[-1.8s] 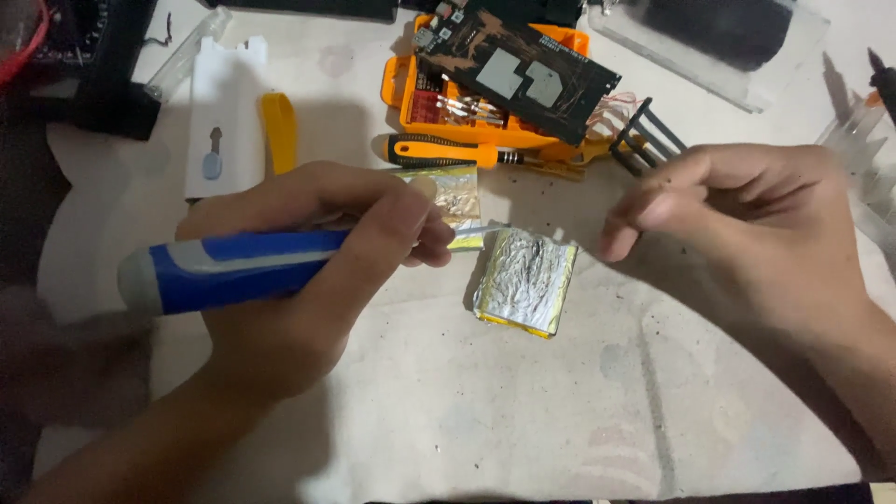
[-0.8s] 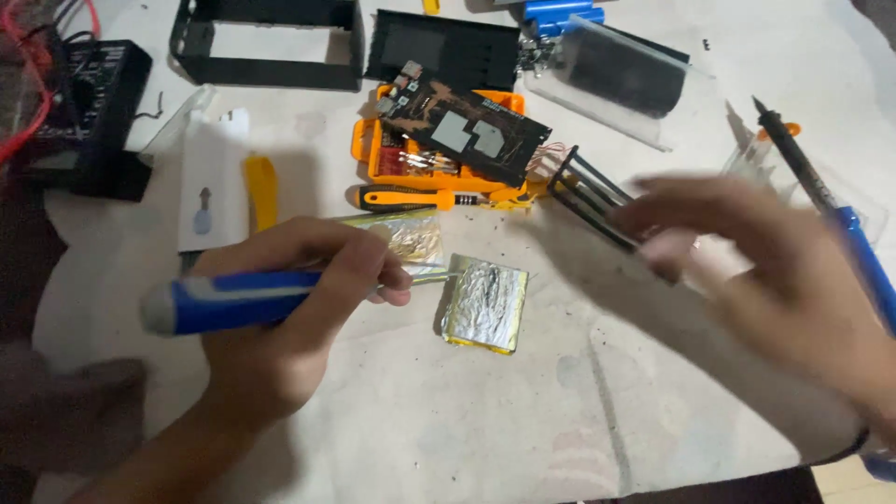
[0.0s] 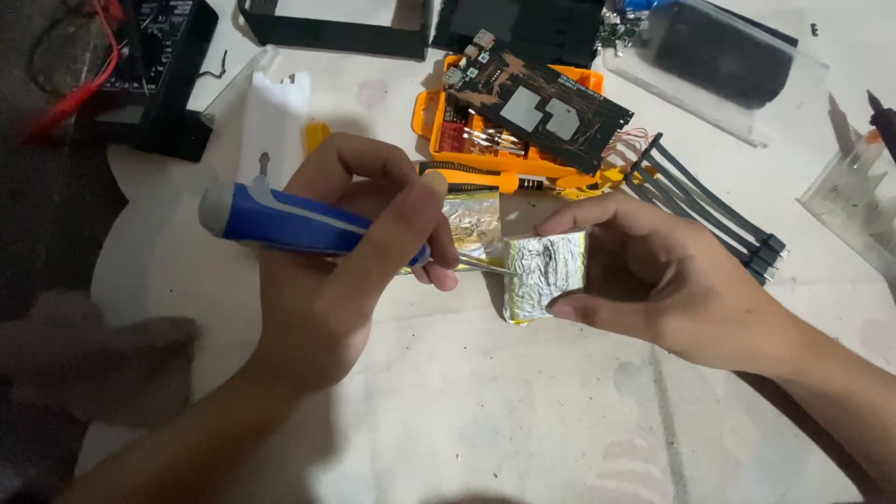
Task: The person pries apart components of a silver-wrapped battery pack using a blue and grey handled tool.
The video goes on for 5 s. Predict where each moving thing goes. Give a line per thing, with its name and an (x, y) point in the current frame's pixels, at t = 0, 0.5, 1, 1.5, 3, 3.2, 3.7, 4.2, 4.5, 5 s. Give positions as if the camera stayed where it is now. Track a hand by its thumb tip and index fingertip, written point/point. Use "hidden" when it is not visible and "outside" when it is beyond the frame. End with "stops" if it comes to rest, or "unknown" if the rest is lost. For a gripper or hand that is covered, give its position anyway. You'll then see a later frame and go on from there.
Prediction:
blue and grey screwdriver: (325, 231) (359, 224) (375, 242) (351, 202) (362, 206) (359, 205) (367, 209) (369, 194) (347, 191) (368, 213)
left hand: (437, 199)/(423, 188) (448, 210)/(447, 204) (468, 243)/(476, 238) (430, 196)/(436, 194) (458, 197)/(449, 205) (454, 195)/(445, 202) (464, 205)/(455, 207) (459, 192)/(453, 199) (441, 181)/(436, 190) (468, 209)/(456, 208)
right hand: (560, 315)/(539, 237) (564, 309)/(541, 230) (565, 299)/(545, 214) (573, 322)/(542, 208) (579, 289)/(532, 233) (581, 289)/(535, 233) (577, 289)/(531, 231) stops

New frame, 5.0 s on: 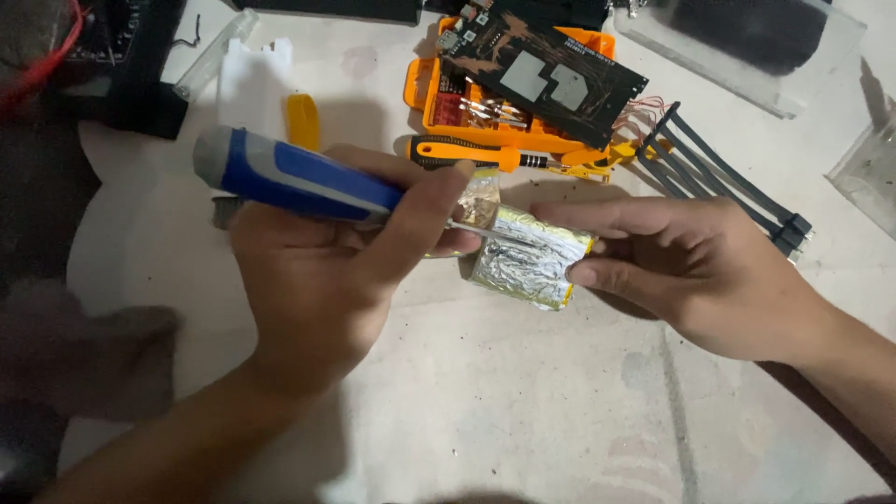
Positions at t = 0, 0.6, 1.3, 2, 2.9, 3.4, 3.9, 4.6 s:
blue and grey screwdriver: (343, 192) (335, 192) (332, 197) (322, 220) (307, 186) (340, 200) (332, 196) (345, 225)
left hand: (456, 186)/(444, 185) (451, 185)/(441, 195) (453, 189)/(443, 198) (440, 188)/(418, 216) (420, 160)/(418, 196) (449, 179)/(431, 206) (443, 175)/(434, 200) (459, 204)/(435, 218)

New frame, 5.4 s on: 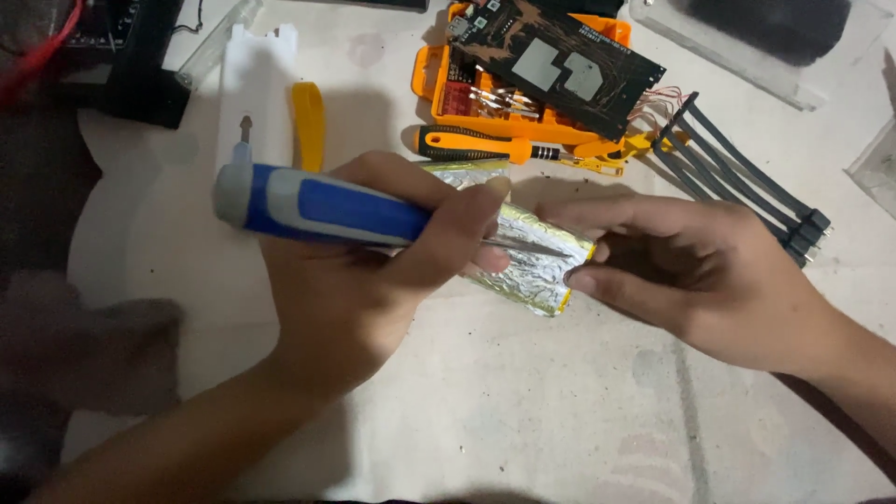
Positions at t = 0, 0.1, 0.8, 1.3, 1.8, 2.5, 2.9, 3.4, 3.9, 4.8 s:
blue and grey screwdriver: (371, 216) (361, 219) (321, 185) (312, 179) (305, 160) (291, 144) (244, 126) (226, 133) (251, 125) (209, 91)
small silver foil battery pack: (532, 260) (527, 269) (529, 271) (529, 271) (529, 271) (529, 271) (512, 273) (528, 240) (528, 247) (614, 169)
left hand: (494, 200)/(463, 219) (485, 201)/(452, 219) (435, 164)/(421, 181) (402, 141)/(401, 174) (409, 123)/(402, 164) (392, 101)/(407, 159) (301, 73)/(356, 163) (328, 101)/(365, 139) (374, 109)/(392, 145) (228, 4)/(271, 120)
right hand: (584, 288)/(546, 221) (581, 286)/(546, 236) (721, 183)/(725, 202) outside outside (871, 256)/(848, 200) (513, 324)/(513, 215) (532, 279)/(498, 187) (534, 283)/(504, 206) (636, 190)/(593, 107)

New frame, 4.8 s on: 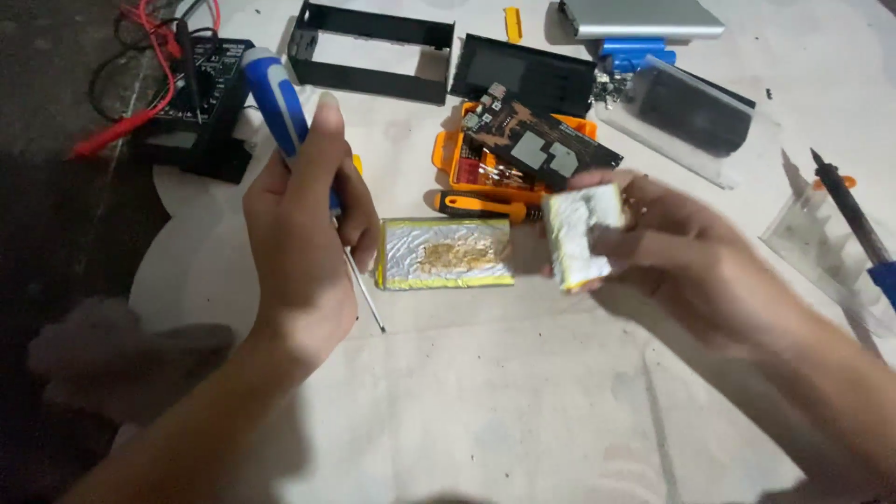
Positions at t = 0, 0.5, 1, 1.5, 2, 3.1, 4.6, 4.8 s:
blue and grey screwdriver: (308, 168) (330, 177) (358, 235) (358, 246) (355, 257) (366, 259) (375, 250) (376, 253)
small silver foil battery pack: (585, 235) (532, 256) (585, 228) (602, 262) (561, 233) (565, 224) (557, 229) (557, 228)
left hand: (334, 116)/(344, 189) (288, 123)/(382, 167) (429, 215)/(459, 228) (424, 204)/(445, 245) (427, 217)/(452, 251) (445, 229)/(460, 253) (464, 220)/(484, 263) (462, 222)/(481, 266)
right hand: (602, 251)/(570, 189) (567, 198)/(495, 219) (661, 189)/(549, 193) (657, 175)/(529, 219) (606, 242)/(560, 174) (561, 290)/(590, 172) (553, 294)/(589, 179) (551, 294)/(585, 179)

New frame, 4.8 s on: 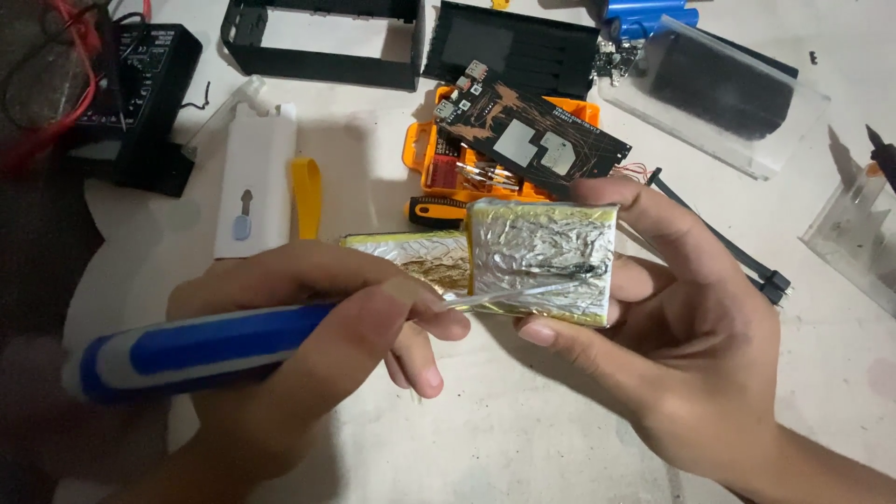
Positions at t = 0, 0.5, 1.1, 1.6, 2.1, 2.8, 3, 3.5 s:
blue and grey screwdriver: (280, 336) (305, 358) (275, 344) (303, 351) (321, 362) (330, 350) (316, 349) (304, 363)
left hand: (397, 283)/(436, 328) (434, 297)/(465, 326) (398, 274)/(436, 328) (424, 283)/(456, 320) (432, 296)/(476, 335) (441, 300)/(470, 319) (431, 292)/(463, 315) (423, 280)/(457, 323)
right hand: (537, 344)/(577, 192) (534, 339)/(572, 190) (528, 344)/(564, 198) (528, 341)/(558, 196) (529, 332)/(568, 194) (530, 330)/(563, 194) (524, 338)/(555, 199) (531, 334)/(570, 201)

